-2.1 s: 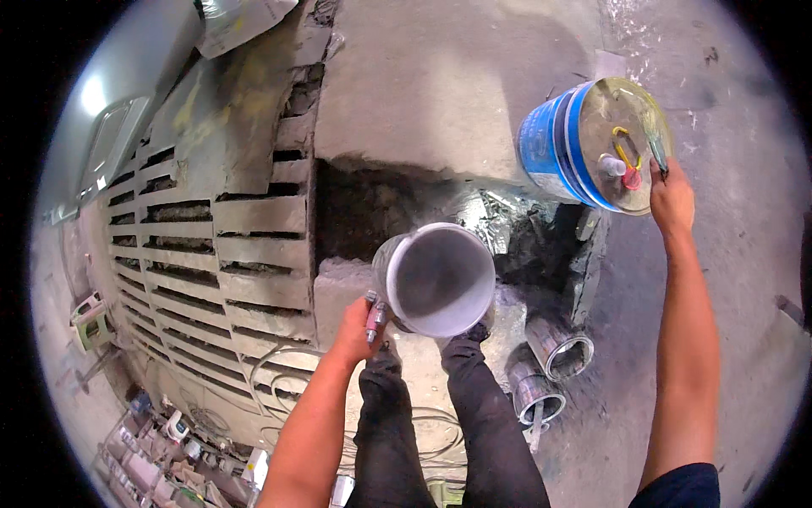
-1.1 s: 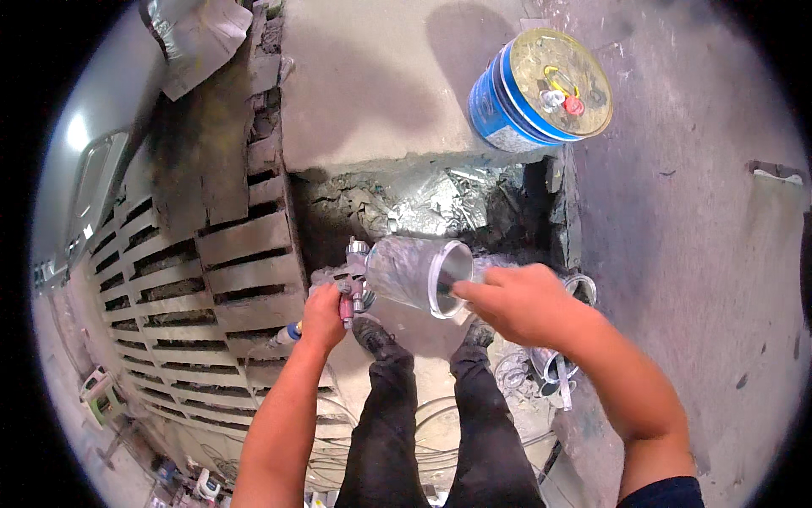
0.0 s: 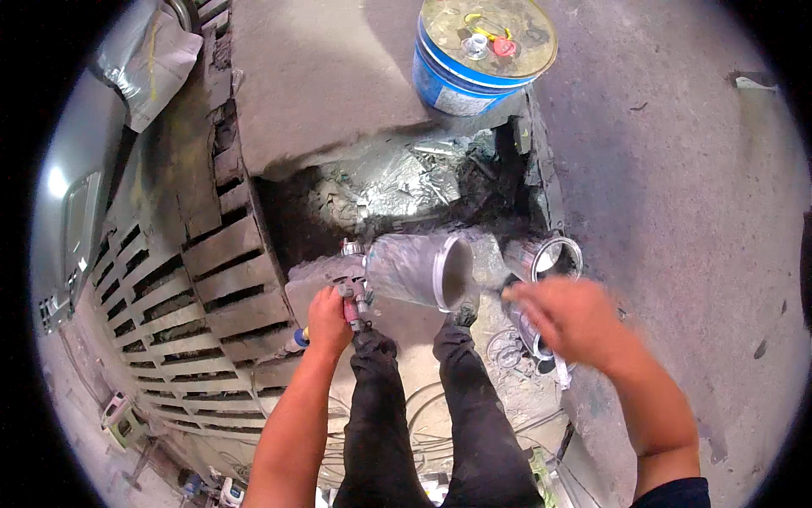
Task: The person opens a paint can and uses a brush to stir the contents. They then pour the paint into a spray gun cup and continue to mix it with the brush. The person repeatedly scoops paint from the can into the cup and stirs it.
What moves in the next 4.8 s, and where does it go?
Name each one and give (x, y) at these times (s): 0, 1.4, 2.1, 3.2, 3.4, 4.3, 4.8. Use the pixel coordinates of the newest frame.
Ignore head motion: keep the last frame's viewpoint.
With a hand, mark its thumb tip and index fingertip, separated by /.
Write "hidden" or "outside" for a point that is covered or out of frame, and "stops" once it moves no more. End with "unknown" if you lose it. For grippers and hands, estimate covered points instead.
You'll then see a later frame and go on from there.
spray gun with metal cup: (395, 273) (382, 274) (400, 272) (413, 282) (412, 277) (400, 266) (401, 232)
wooden-handled paintbrush: (502, 293) (457, 255) (502, 226) (496, 248) (499, 253) (517, 279) (562, 227)
round metal cup lid: hidden (361, 303) (373, 314) (381, 330) (388, 326) (372, 294) (388, 301)
left hand: (347, 305)/(347, 294) (338, 304)/(343, 292) (351, 313)/(349, 305) (368, 325)/(365, 314) (369, 321)/(366, 312) (347, 295)/(352, 283) (370, 295)/(363, 291)
right hand: (526, 304)/(520, 291) (478, 256)/(473, 265) (539, 237)/(535, 233) (524, 271)/(509, 258) (482, 276)/(469, 263) (544, 296)/(540, 285) (580, 256)/(582, 243)

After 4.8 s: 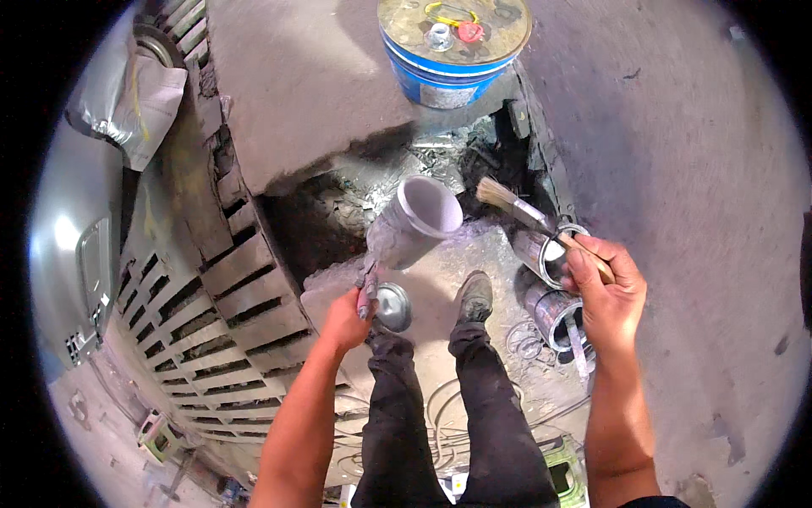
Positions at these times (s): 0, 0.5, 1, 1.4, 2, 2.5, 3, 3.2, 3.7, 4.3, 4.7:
spray gun with metal cup: (397, 239) (415, 244) (412, 248) (409, 247) (434, 260) (456, 284) (451, 288) (450, 292) (439, 299) (425, 300) (409, 276)
wooden-handled paintbrush: (546, 226) (515, 238) (546, 217) (563, 218) (595, 229) (544, 205) (523, 248) (551, 236) (590, 223) (593, 245) (592, 229)
round metal cup lid: (391, 307) (419, 332) (420, 348) (417, 355) (416, 342) (412, 331) (405, 320) hidden hidden hidden (413, 323)
left hand: (372, 304)/(366, 300) (401, 321)/(391, 327) (399, 328)/(388, 334) (394, 333)/(384, 340) (397, 329)/(392, 329) (397, 320)/(395, 316) (387, 325)/(390, 308) (387, 323)/(390, 306) (381, 317)/(383, 304) (377, 314)/(381, 304) (386, 314)/(382, 308)
right hand: (567, 257)/(570, 242) (523, 259)/(529, 237) (565, 229)/(561, 219) (592, 218)/(580, 209) (611, 226)/(610, 228) (535, 210)/(548, 202) (527, 229)/(544, 228) (550, 209)/(564, 215) (590, 206)/(589, 207) (606, 213)/(602, 217) (611, 211)/(607, 217)

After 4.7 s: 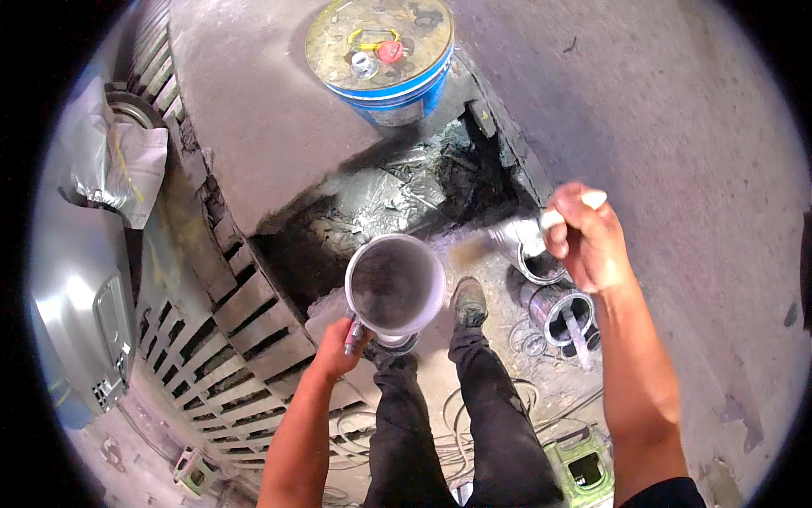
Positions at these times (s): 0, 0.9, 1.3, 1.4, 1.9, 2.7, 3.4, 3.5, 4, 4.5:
spray gun with metal cup: (387, 296) (366, 318) (363, 299) (360, 296) (383, 319) (394, 340) (381, 316) (394, 304) (402, 301) (418, 294)
wooden-handled paintbrush: (533, 226) (494, 322) (483, 345) (490, 342) (516, 330) (518, 310) (531, 325) (538, 327) (560, 330) (558, 339)
round metal cup lid: (396, 339) (431, 340) (440, 330) (450, 327) (479, 310) (477, 303) (494, 315) (503, 319) (532, 329) (531, 333)
left hand: (369, 334)/(365, 329) (374, 351)/(379, 338) (384, 340)/(384, 338) (378, 338)/(378, 336) (347, 352)/(351, 341) (341, 389)/(343, 380) (391, 347)/(387, 348) (395, 338)/(392, 338) (375, 332)/(375, 332) (387, 322)/(388, 319)
right hand: (550, 203)/(549, 210) (483, 319)/(481, 311) (469, 347)/(477, 336) (476, 346)/(485, 336) (503, 332)/(510, 322) (497, 323)/(506, 313) (515, 333)/(521, 323) (523, 336)/(532, 326) (548, 343)/(557, 335) (543, 348)/(551, 340)

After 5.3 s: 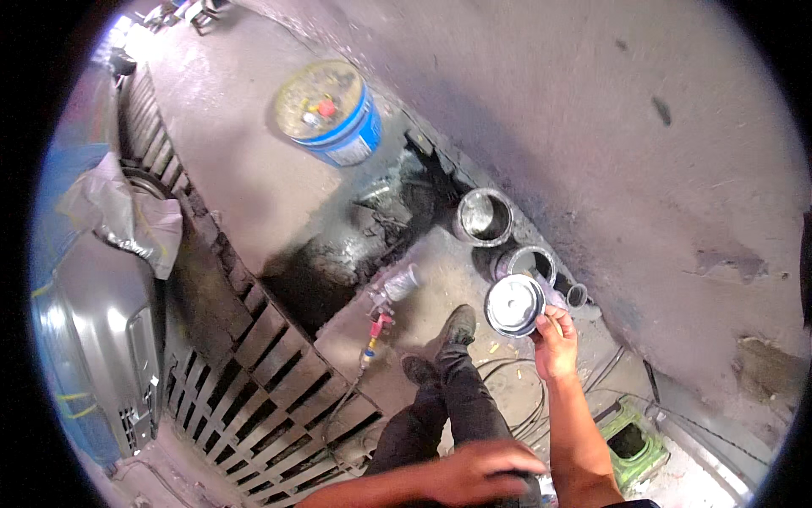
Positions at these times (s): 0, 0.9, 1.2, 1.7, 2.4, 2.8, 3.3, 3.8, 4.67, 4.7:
wooden-handled paintbrush: (549, 320) hidden hidden hidden hidden (573, 321) (572, 277) (566, 258) (516, 254) (514, 253)
round metal cup lid: (514, 305) (551, 354) (550, 356) (552, 366) (518, 356) (519, 306) (531, 270) (532, 248) (472, 240) (469, 239)
right hand: (537, 319)/(542, 310) (589, 373)/(597, 369) (592, 380)/(598, 372) (591, 390)/(597, 374) (572, 375)/(576, 360) (564, 323)/(568, 311) (562, 279)/(567, 269) (558, 261)/(560, 253) (504, 254)/(506, 244) (503, 253)/(505, 242)

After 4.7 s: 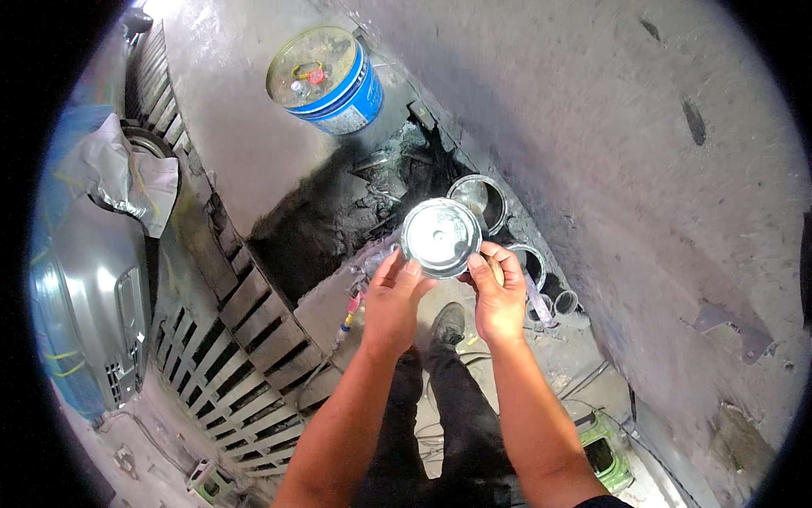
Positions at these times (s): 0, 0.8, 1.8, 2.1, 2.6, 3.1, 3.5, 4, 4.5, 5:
wooden-handled paintbrush: (490, 260) (433, 173) (351, 159) (369, 136) (376, 152) (378, 141) (366, 155) (376, 143) (373, 156) (373, 154)
round metal cup lid: (440, 237) (345, 169) (346, 166) (355, 165) (358, 166) (361, 166) (364, 166) (366, 172) (366, 177) (366, 183)
left hand: (414, 263)/(412, 248) (317, 189)/(322, 181) (318, 179)/(328, 171) (322, 172)/(333, 165) (325, 171)/(337, 162) (327, 173)/(338, 165) (333, 173)/(342, 166) (336, 176)/(344, 172) stops
right hand: (475, 259)/(481, 246) (474, 168)/(449, 168) (344, 153)/(352, 152) (362, 141)/(368, 140) (371, 144)/(376, 151) (373, 142)/(380, 148) (361, 155)/(372, 154) (373, 151)/(382, 145) (377, 170)/(365, 156) (376, 161)/(365, 152)

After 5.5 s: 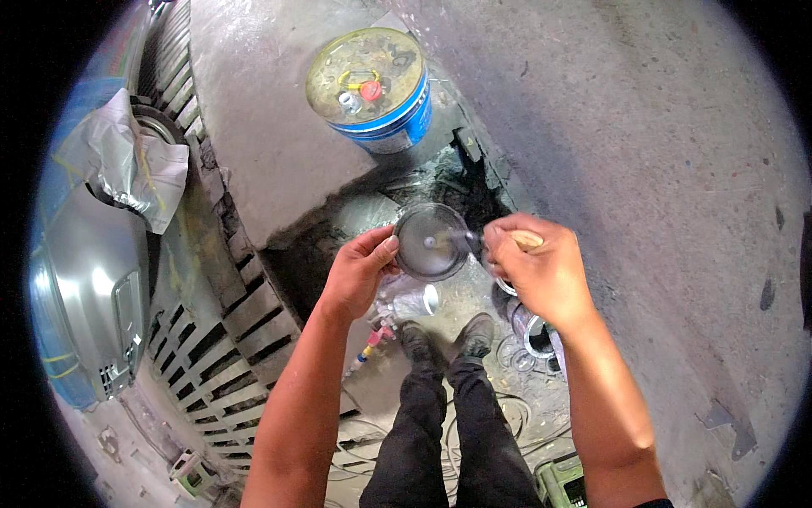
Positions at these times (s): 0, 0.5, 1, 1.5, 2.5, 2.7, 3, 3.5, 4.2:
wooden-handled paintbrush: (485, 237) (454, 268) (454, 252) (468, 262) (472, 236) (461, 258) (475, 245) (472, 264) (501, 217)
round metal cup lid: (431, 241) (434, 237) (430, 237) (426, 239) (433, 248) (428, 240) (432, 247) (427, 246) (400, 241)
left hand: (394, 240)/(402, 228) (397, 239)/(404, 230) (392, 240)/(400, 229) (392, 241)/(399, 227) (394, 249)/(402, 237) (393, 245)/(400, 232) (400, 252)/(402, 239) (396, 254)/(396, 242) (374, 254)/(373, 246)
right hand: (482, 241)/(482, 244) (455, 273)/(452, 258) (453, 260)/(454, 254) (472, 256)/(471, 258) (465, 246)/(462, 234) (461, 251)/(457, 255) (472, 256)/(475, 247) (471, 268)/(473, 258) (506, 220)/(504, 215)

